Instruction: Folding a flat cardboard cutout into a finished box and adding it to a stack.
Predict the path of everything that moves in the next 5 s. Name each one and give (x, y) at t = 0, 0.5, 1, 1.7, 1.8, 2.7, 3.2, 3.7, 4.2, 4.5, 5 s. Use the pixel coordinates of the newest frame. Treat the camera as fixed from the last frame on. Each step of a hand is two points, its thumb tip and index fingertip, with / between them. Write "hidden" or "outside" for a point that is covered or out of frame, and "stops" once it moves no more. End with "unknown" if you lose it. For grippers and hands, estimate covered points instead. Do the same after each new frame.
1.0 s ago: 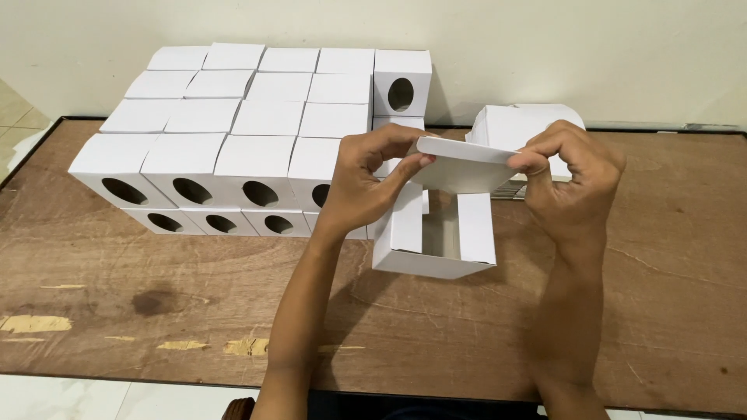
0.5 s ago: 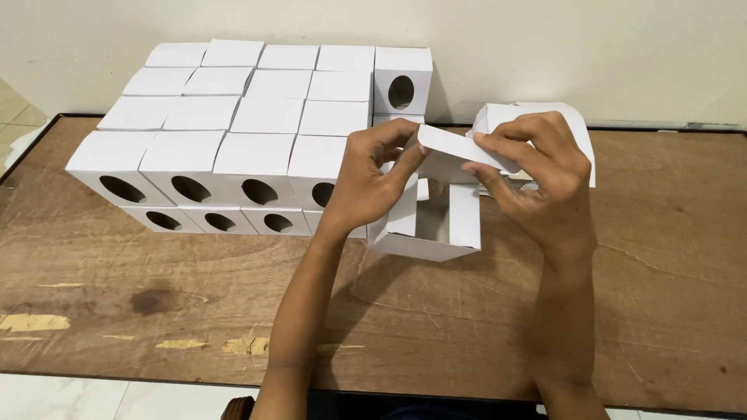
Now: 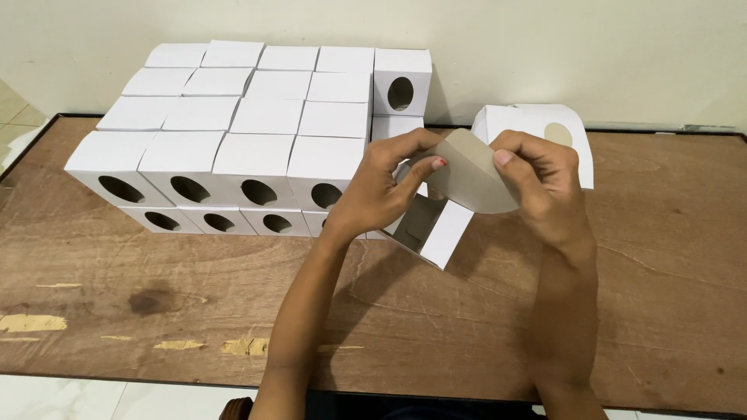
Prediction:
white cardboard box with oval window: (427, 210) (427, 206) (427, 204) (428, 213) (434, 214) (433, 211) (444, 202) (472, 193) (437, 190) (433, 186) (438, 181)
left hand: (443, 157)/(459, 152) (442, 159)/(458, 155) (450, 153)/(458, 137) (452, 153)/(464, 151) (449, 156)/(460, 155) (431, 145)/(441, 146) (421, 156)/(432, 124) (438, 239)/(445, 118) (413, 188)/(432, 115) (411, 189)/(428, 114) (420, 190)/(428, 113)
right hand: (503, 151)/(484, 171) (468, 162)/(462, 146) (460, 151)/(456, 151) (458, 150)/(459, 156) (457, 152)/(457, 159) (472, 155)/(481, 155) (518, 140)/(515, 139) (577, 109)/(586, 94) (577, 111)/(603, 88) (537, 131)/(547, 123) (472, 195)/(484, 170)

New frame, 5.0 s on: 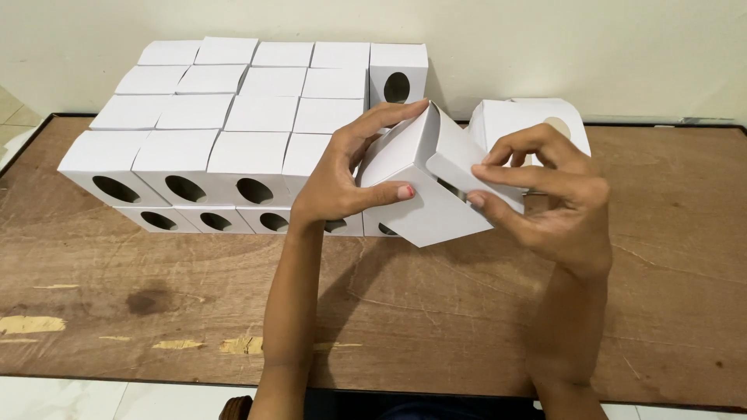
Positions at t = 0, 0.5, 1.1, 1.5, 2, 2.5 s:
white cardboard box with oval window: (434, 177) (421, 170) (441, 140) (467, 82) (431, 96) (461, 72)
left hand: (416, 187)/(423, 109) (412, 185)/(413, 101) (399, 145)/(392, 84) (442, 143)/(385, 59) (416, 131)/(399, 70) (411, 109)/(385, 78)
right hand: (469, 192)/(481, 166) (456, 196)/(445, 181) (471, 172)/(499, 91) (465, 126)/(516, 63) (493, 117)/(512, 58) (486, 93)/(486, 75)

